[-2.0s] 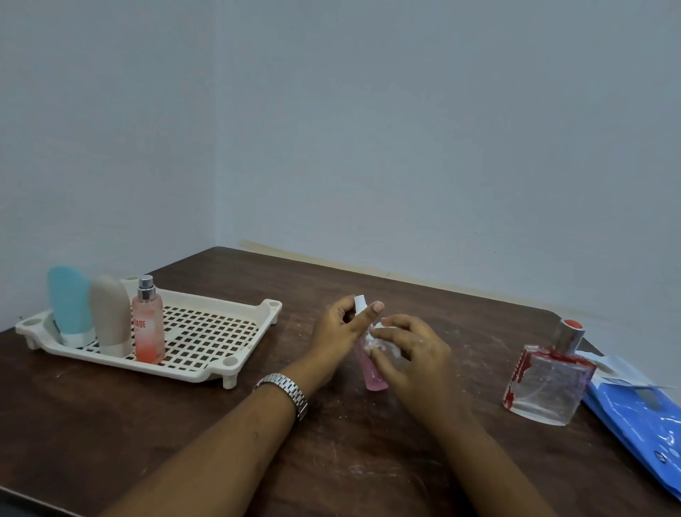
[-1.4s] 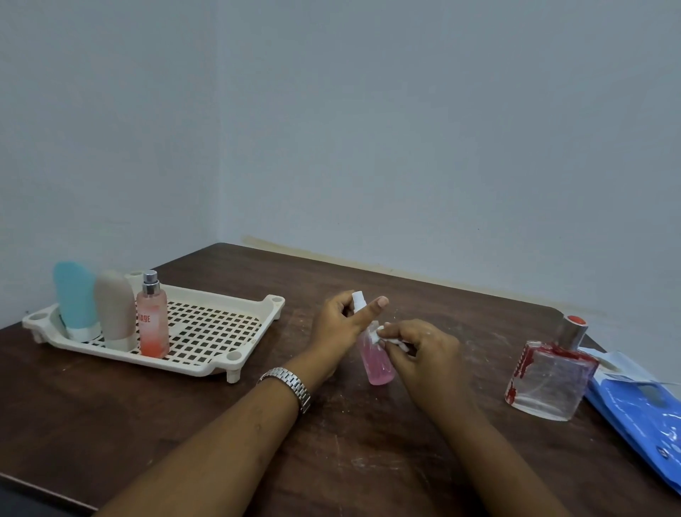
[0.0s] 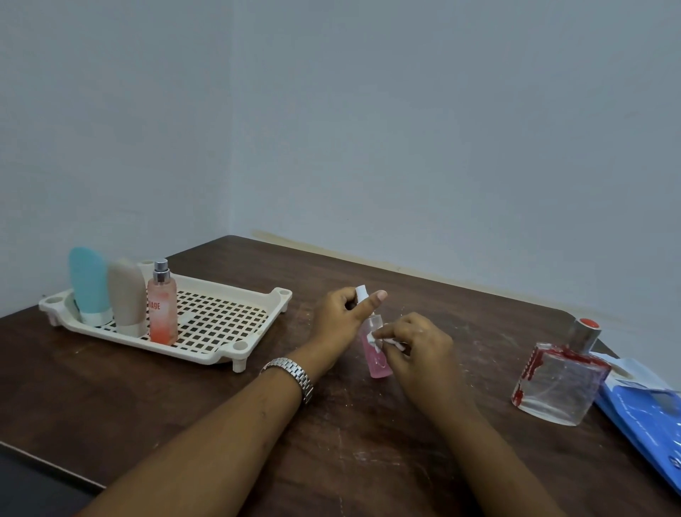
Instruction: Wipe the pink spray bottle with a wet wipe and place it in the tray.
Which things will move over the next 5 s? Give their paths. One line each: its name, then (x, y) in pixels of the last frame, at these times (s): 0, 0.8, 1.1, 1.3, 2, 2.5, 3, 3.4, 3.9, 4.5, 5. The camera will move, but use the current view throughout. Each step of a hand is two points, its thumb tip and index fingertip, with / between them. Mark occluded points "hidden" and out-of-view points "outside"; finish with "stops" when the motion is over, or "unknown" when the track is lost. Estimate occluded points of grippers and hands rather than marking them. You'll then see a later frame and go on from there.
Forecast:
crumpled white wet wipe: (383, 341) (387, 335) (387, 346) (389, 333) (390, 346) (392, 355) (388, 345) (397, 359) (391, 366) (392, 355) (386, 355)
left hand: (384, 291)/(364, 314) (377, 288)/(388, 301) (370, 286)/(385, 301) (377, 287)/(392, 302) (377, 288)/(384, 298) (381, 294)/(367, 302) (379, 293)/(353, 305) (374, 291)/(348, 307) (372, 290)/(347, 306) (365, 288)/(363, 302) (351, 287)/(359, 294)
right hand: (383, 342)/(373, 334) (383, 336)/(378, 325) (381, 345)/(373, 338) (389, 333)/(383, 324) (385, 344)/(379, 342) (385, 355)/(378, 352) (381, 344)/(374, 338) (384, 355)/(379, 348) (378, 355)/(369, 346) (382, 353)/(378, 352) (378, 356)/(374, 351)

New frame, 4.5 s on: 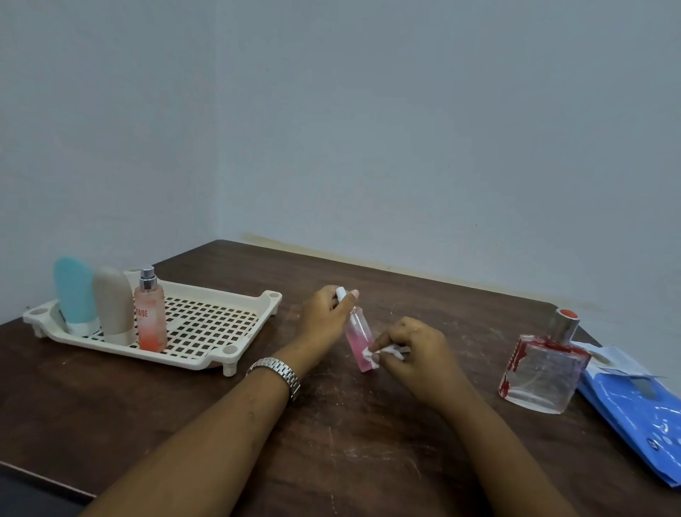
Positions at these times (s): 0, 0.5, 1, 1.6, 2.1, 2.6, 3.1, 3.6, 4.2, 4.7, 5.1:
crumpled white wet wipe: (382, 353) (376, 352) (371, 352) (365, 347) (365, 344) (366, 338) (370, 333) (368, 334) (365, 348) (378, 325) (369, 368)
left hand: (354, 288)/(353, 301) (340, 287)/(348, 294) (337, 265)/(343, 294) (339, 265)/(352, 300) (341, 267)/(354, 300) (344, 272)/(358, 302) (354, 280)/(365, 306) (352, 278)/(360, 306) (344, 275)/(354, 303) (370, 281)/(363, 304) (355, 280)/(353, 305)
right hand: (372, 351)/(368, 350) (369, 354)/(364, 350) (362, 353)/(359, 349) (356, 351)/(351, 347) (356, 347)/(350, 345) (362, 337)/(352, 336) (365, 333)/(356, 324) (362, 335)/(352, 324) (356, 349)/(345, 343) (367, 325)/(365, 321) (360, 368)/(362, 365)

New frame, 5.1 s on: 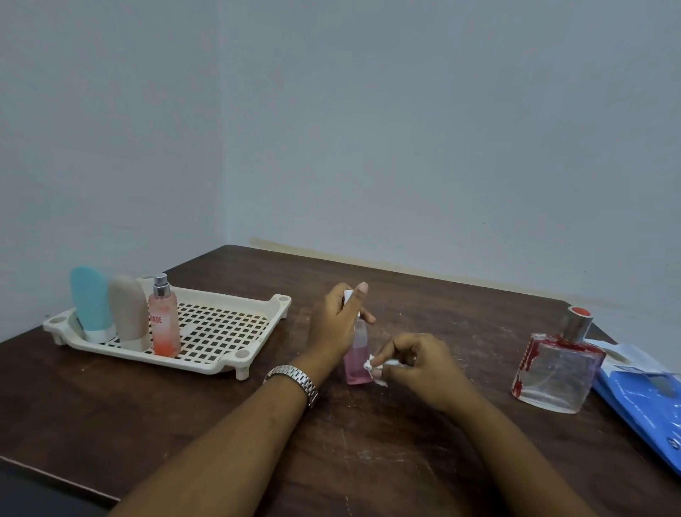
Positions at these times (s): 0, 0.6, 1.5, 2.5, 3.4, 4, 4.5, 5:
small pink spray bottle with white nozzle: (355, 340) (370, 344) (371, 344) (375, 350) (376, 350) (356, 332) (377, 345) (342, 320)
crumpled white wet wipe: (380, 369) (394, 332) (394, 335) (404, 333) (405, 332) (388, 354) (405, 334) (371, 353)
left hand: (363, 282)/(362, 306) (376, 290)/(376, 309) (382, 292)/(394, 315) (378, 296)/(393, 316) (385, 303)/(397, 317) (348, 282)/(363, 297) (374, 293)/(386, 309) (319, 277)/(334, 289)
right hand: (371, 369)/(372, 366) (381, 331)/(377, 326) (381, 335)/(373, 326) (388, 329)/(387, 323) (391, 324)/(391, 320) (376, 351)/(375, 350) (390, 328)/(389, 329) (368, 343)/(371, 344)

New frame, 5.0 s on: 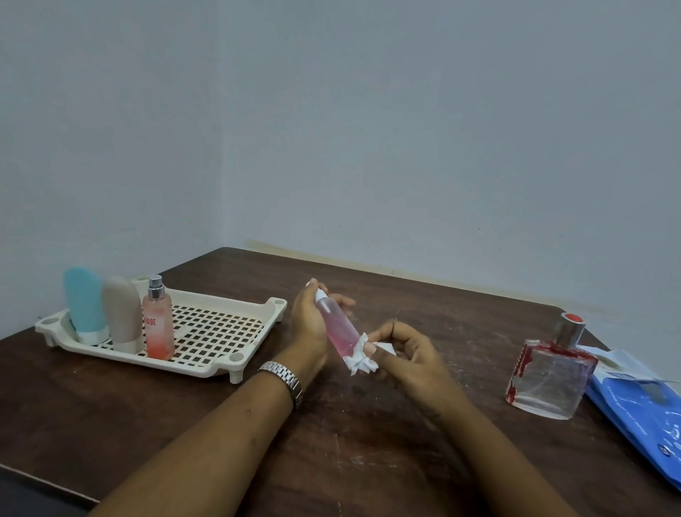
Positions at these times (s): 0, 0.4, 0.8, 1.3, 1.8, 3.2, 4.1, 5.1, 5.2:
small pink spray bottle with white nozzle: (337, 324) (337, 320) (339, 321) (342, 321) (352, 328) (367, 349) (374, 357) (368, 351) (369, 351)
crumpled white wet wipe: (365, 357) (370, 354) (378, 349) (378, 349) (385, 346) (392, 343) (397, 330) (392, 355) (393, 355)
left hand: (314, 281)/(329, 293) (308, 283)/(324, 294) (309, 288)/(328, 299) (318, 280)/(332, 295) (350, 279)/(352, 291) (384, 299)/(382, 314) (389, 296)/(399, 324) (399, 312)/(376, 334) (396, 310)/(379, 332)
right hand: (362, 347)/(366, 348) (354, 357)/(353, 353) (363, 349)/(362, 347) (364, 345)/(373, 344) (376, 338)/(368, 336) (381, 336)/(383, 334) (381, 328)/(389, 323) (385, 342)/(376, 342) (386, 340)/(377, 341)

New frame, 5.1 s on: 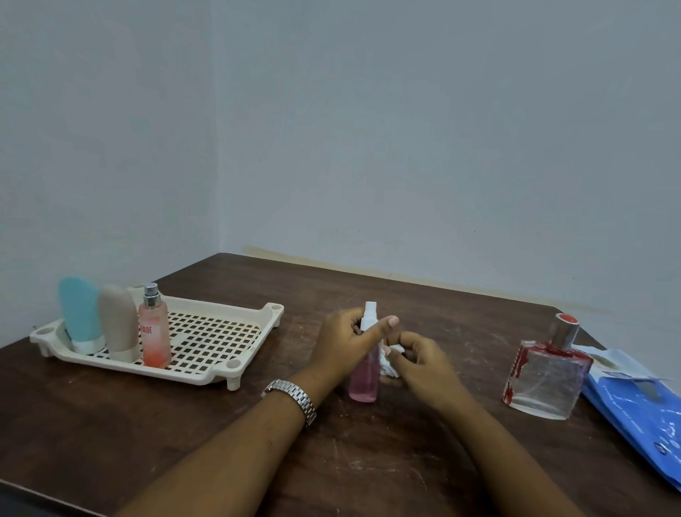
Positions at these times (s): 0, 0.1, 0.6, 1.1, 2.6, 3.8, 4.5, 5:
small pink spray bottle with white nozzle: (366, 356) (366, 356) (358, 338) (360, 341) (344, 326) (354, 342) (369, 350) (358, 343)
crumpled white wet wipe: (389, 360) (391, 359) (386, 354) (389, 352) (385, 350) (380, 363) (395, 344) (378, 358)
left hand: (396, 317)/(373, 339) (393, 315)/(377, 337) (353, 287)/(357, 314) (355, 293)/(360, 314) (325, 290)/(332, 302) (349, 299)/(352, 312) (372, 299)/(375, 322) (335, 290)/(355, 318)
right hand: (383, 347)/(373, 347) (384, 345)/(375, 346) (378, 343)/(372, 344) (380, 339)/(374, 340) (373, 341)/(379, 340) (353, 370)/(357, 368) (380, 326)/(381, 336) (354, 358)/(363, 369)

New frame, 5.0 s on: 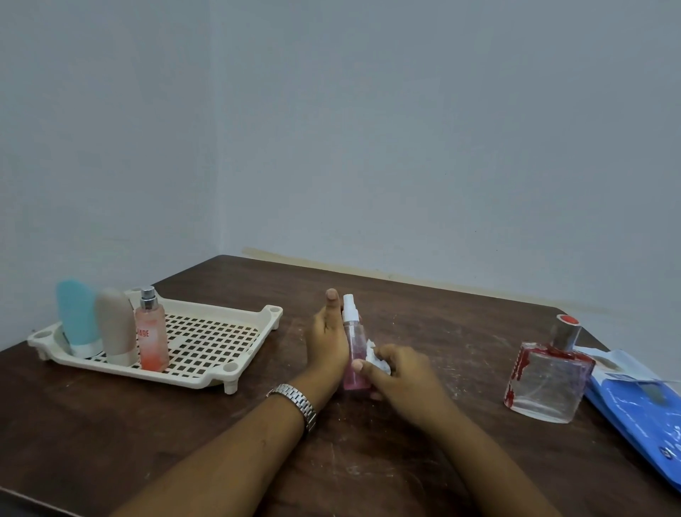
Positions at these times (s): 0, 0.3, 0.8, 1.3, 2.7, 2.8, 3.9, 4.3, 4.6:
small pink spray bottle with white nozzle: (355, 344) (362, 347) (377, 351) (389, 360) (384, 358) (385, 358) (383, 352) (378, 355) (373, 352)
crumpled white wet wipe: (376, 359) (391, 326) (384, 317) (397, 331) (390, 328) (391, 327) (392, 320) (386, 333) (385, 339)
left hand: (332, 291)/(354, 319) (374, 304)/(364, 321) (418, 356)/(400, 343) (420, 367)/(405, 360) (417, 366)/(416, 347) (419, 364)/(417, 345) (411, 356)/(410, 337) (400, 365)/(409, 336) (396, 366)/(402, 332)
right hand: (351, 359)/(361, 370) (387, 328)/(385, 334) (397, 314)/(374, 321) (395, 314)/(391, 327) (387, 317)/(384, 320) (385, 316)/(386, 321) (393, 313)/(386, 304) (379, 330)/(379, 325) (378, 333)/(374, 331)

